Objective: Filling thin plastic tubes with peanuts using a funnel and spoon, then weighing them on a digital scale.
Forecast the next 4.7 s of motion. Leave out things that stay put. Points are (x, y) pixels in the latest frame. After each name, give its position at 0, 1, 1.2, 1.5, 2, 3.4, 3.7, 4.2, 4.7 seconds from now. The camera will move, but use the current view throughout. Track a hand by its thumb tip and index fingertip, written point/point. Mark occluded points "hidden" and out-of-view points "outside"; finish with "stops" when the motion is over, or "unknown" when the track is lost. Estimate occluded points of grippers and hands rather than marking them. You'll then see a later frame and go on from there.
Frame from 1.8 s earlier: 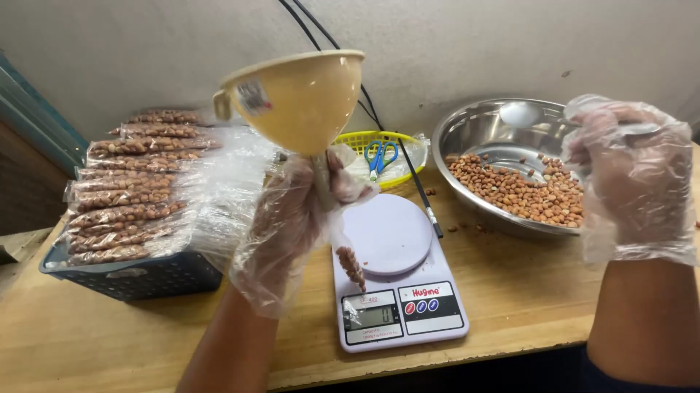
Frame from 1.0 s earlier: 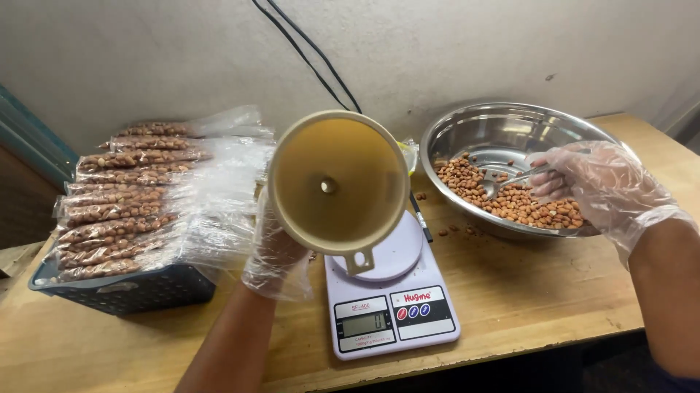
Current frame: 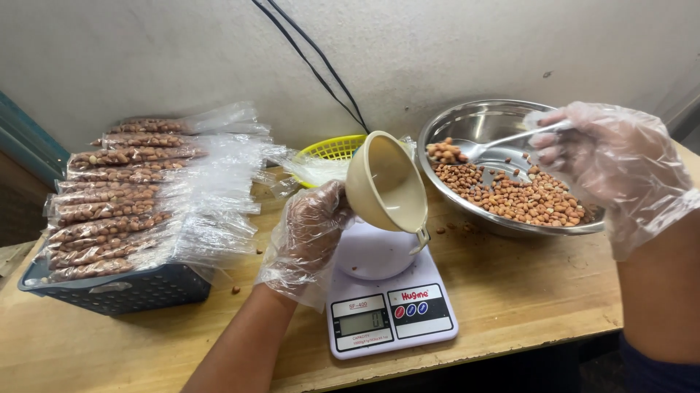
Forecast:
beige plastic funnel: (385, 186) (312, 112) (319, 118) (322, 119) (320, 122) (314, 118) (308, 115) (341, 111) (341, 91)
metal spoon: (498, 142) (490, 158) (469, 204) (416, 181) (415, 172) (410, 180) (420, 192) (533, 98) (536, 159)
thin clear plastic tube: hidden (385, 291) (386, 284) (384, 288) (383, 284) (360, 278) (365, 277) (373, 276) (392, 276)
left hand: (352, 207)/(351, 200) (336, 162)/(361, 158) (337, 167)/(371, 159) (332, 169)/(364, 156) (340, 162)/(359, 158) (329, 164)/(359, 164) (327, 171)/(360, 157) (368, 172)/(390, 156) (374, 155)/(387, 162)
right hand: (561, 120)/(539, 127) (506, 137)/(552, 169) (517, 132)/(502, 155) (496, 131)/(473, 147) (493, 129)/(478, 142) (494, 142)/(481, 149) (507, 140)/(486, 148) (625, 93)/(619, 95) (570, 147)/(569, 151)

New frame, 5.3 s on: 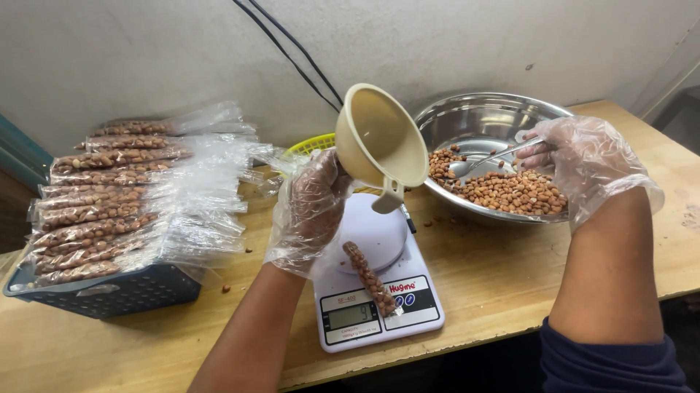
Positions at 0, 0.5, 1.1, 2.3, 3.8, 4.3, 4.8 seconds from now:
beige plastic funnel: (377, 142) (381, 152) (286, 93) (283, 94) (458, 143) stops
metal spoon: (489, 157) (448, 143) (434, 147) (486, 69) hidden hidden (480, 184)
left hand: (347, 169)/(351, 161) (356, 178)/(352, 182) (318, 154)/(341, 146) (319, 143)/(345, 150) (369, 177)/(375, 175) stops
right hand: (525, 130)/(517, 142) (518, 109)/(506, 119) (495, 135)/(485, 131) (588, 96)/(581, 91) (473, 169)/(471, 153) (466, 177)/(469, 155) (487, 134)/(486, 136)

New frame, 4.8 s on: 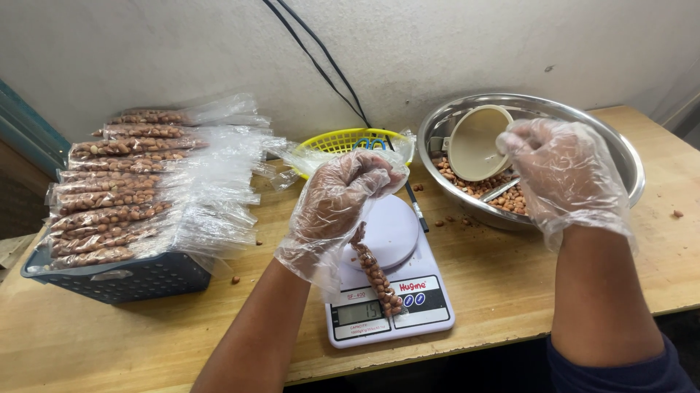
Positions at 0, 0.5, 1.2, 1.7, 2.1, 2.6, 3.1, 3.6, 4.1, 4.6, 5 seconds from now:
thin clear plastic tube: (370, 265) (382, 255) (373, 201) (353, 237) (372, 252) (372, 252) (386, 251) (387, 178) (486, 131) (464, 126) (383, 190)
left hand: (385, 173)/(392, 174) (364, 154)/(382, 141) (291, 136)/(335, 135) (299, 144)/(336, 142) (298, 149)/(341, 147) (373, 192)/(375, 175) (379, 251)/(384, 239) (376, 186)/(374, 188) (479, 101)/(462, 109) (472, 88)/(455, 122) (369, 199)/(376, 184)
right hand: (509, 135)/(507, 137) (373, 204)/(366, 208) (403, 159)/(396, 162) (420, 235)/(387, 248) (483, 155)/(457, 162) (446, 162)/(441, 164) (410, 236)/(384, 217) (546, 102)/(517, 115) (607, 78)/(592, 92) (489, 147)/(490, 149) (463, 189)/(464, 196)

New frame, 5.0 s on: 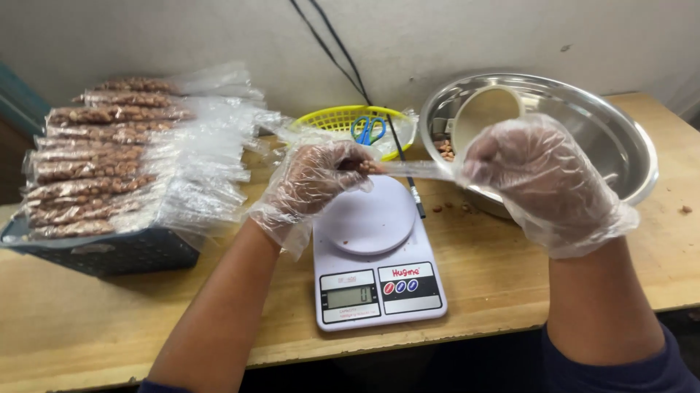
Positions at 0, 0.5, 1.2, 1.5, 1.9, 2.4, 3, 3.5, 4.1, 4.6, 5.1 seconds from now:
thin clear plastic tube: (381, 168) (376, 221) (374, 226) (380, 232) (339, 166) (371, 203) (387, 208) (391, 216) (305, 138) (163, 100) (124, 88)
left hand: (366, 177)/(374, 163) (360, 199)/(361, 179) (363, 213)/(362, 182) (366, 225)/(377, 220) (339, 163)/(346, 153) (378, 198)/(382, 193) (386, 203)/(403, 220) (387, 211)/(400, 231) (279, 139)/(301, 168) (157, 97)/(127, 59) (302, 119)/(255, 38)
right hand: (467, 170)/(468, 177) (458, 172)/(449, 167) (537, 120)/(513, 111) (538, 140)/(514, 133) (510, 102)/(502, 135) (404, 189)/(376, 163) (402, 182)/(400, 168) (410, 171)/(410, 161) (485, 116)/(479, 117) (451, 140)/(445, 137) (599, 72)/(561, 101)

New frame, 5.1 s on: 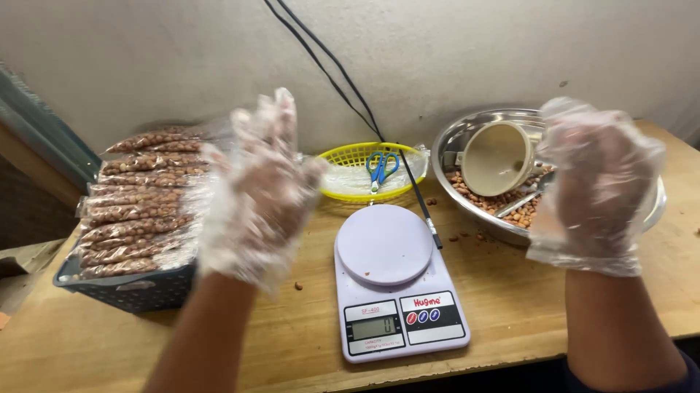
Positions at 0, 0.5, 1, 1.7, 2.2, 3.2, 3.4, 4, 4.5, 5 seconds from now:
beige plastic funnel: (497, 159) (497, 159) (497, 159) (497, 159) (497, 159) (497, 159) (497, 159) (509, 122) (510, 106) (503, 117)
thin clear plastic tube: hidden hidden hidden (335, 97) (367, 136) (433, 271) (428, 272) (401, 288) stops
left hand: (326, 163)/(287, 99) (286, 187)/(253, 156) (267, 178)/(229, 158) (264, 176)/(261, 162) (402, 215)/(412, 223) (450, 234)/(465, 232) (451, 214)/(463, 215) (424, 215)/(425, 200) (420, 214)/(419, 216) (417, 214)/(419, 213)
right hand: (577, 120)/(549, 142) (422, 121)/(428, 148) (332, 170)/(338, 169) (346, 66)/(340, 79) (384, 123)/(378, 128) (444, 191)/(448, 203) (461, 170)/(451, 171) (524, 146)/(523, 153) (565, 127)/(567, 120) (557, 135)/(561, 130)

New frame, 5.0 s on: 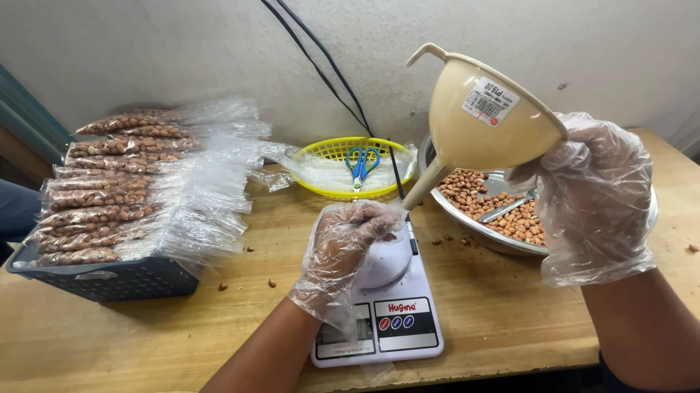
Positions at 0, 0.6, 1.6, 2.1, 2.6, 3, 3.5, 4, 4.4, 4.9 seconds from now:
beige plastic funnel: (489, 120) (433, 170) (408, 170) (410, 171) (410, 171) (412, 172) (413, 182) (386, 154) (309, 121) (303, 126)
metal spoon: (512, 205) (512, 205) (498, 215) (518, 176) (511, 156) (499, 171) (483, 149) (481, 100) (400, 210) (402, 204)
thin clear plastic tube: (374, 300) (369, 310) (396, 313) (399, 311) (399, 309) (404, 313) (422, 292) (366, 305) (350, 286) (347, 297)
left hand: (395, 220)/(398, 218) (412, 229)/(414, 227) (426, 233)/(416, 210) (420, 230)/(415, 212) (419, 228)/(414, 208) (392, 219)/(390, 203) (379, 218)/(381, 217) (393, 221)/(403, 202) (328, 177)/(352, 174) (320, 177)/(354, 173)
right hand: (545, 144)/(550, 138) (502, 178)/(497, 170) (477, 191)/(498, 210) (558, 196)/(529, 156) (556, 163)/(526, 156) (540, 170)/(517, 162) (527, 145)/(505, 145) (547, 94)/(541, 87) (461, 197)/(432, 184) (464, 213)/(443, 210)

